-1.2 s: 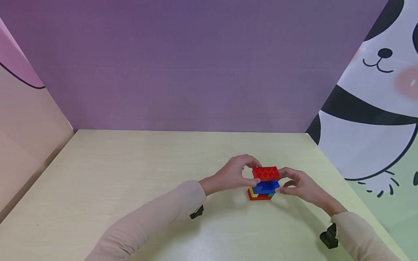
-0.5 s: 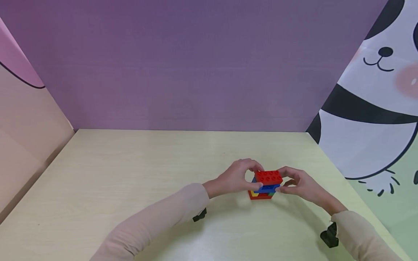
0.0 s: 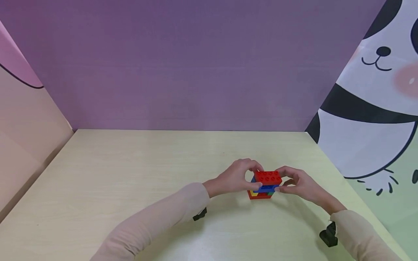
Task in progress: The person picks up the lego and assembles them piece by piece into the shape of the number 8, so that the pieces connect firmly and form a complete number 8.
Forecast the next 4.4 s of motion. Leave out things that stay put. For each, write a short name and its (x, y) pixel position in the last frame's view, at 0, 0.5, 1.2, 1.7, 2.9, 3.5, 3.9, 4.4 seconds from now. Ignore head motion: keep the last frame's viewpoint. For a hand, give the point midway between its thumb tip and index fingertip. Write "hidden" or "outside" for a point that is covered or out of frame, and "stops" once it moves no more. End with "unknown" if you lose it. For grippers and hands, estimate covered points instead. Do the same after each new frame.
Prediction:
left hand: (269, 177) (268, 178) (267, 179) (267, 179) (267, 178) (265, 175) (264, 170) (261, 169)
right hand: (280, 180) (280, 178) (281, 175) (281, 175) (282, 175) (280, 171) (278, 167) (276, 163)

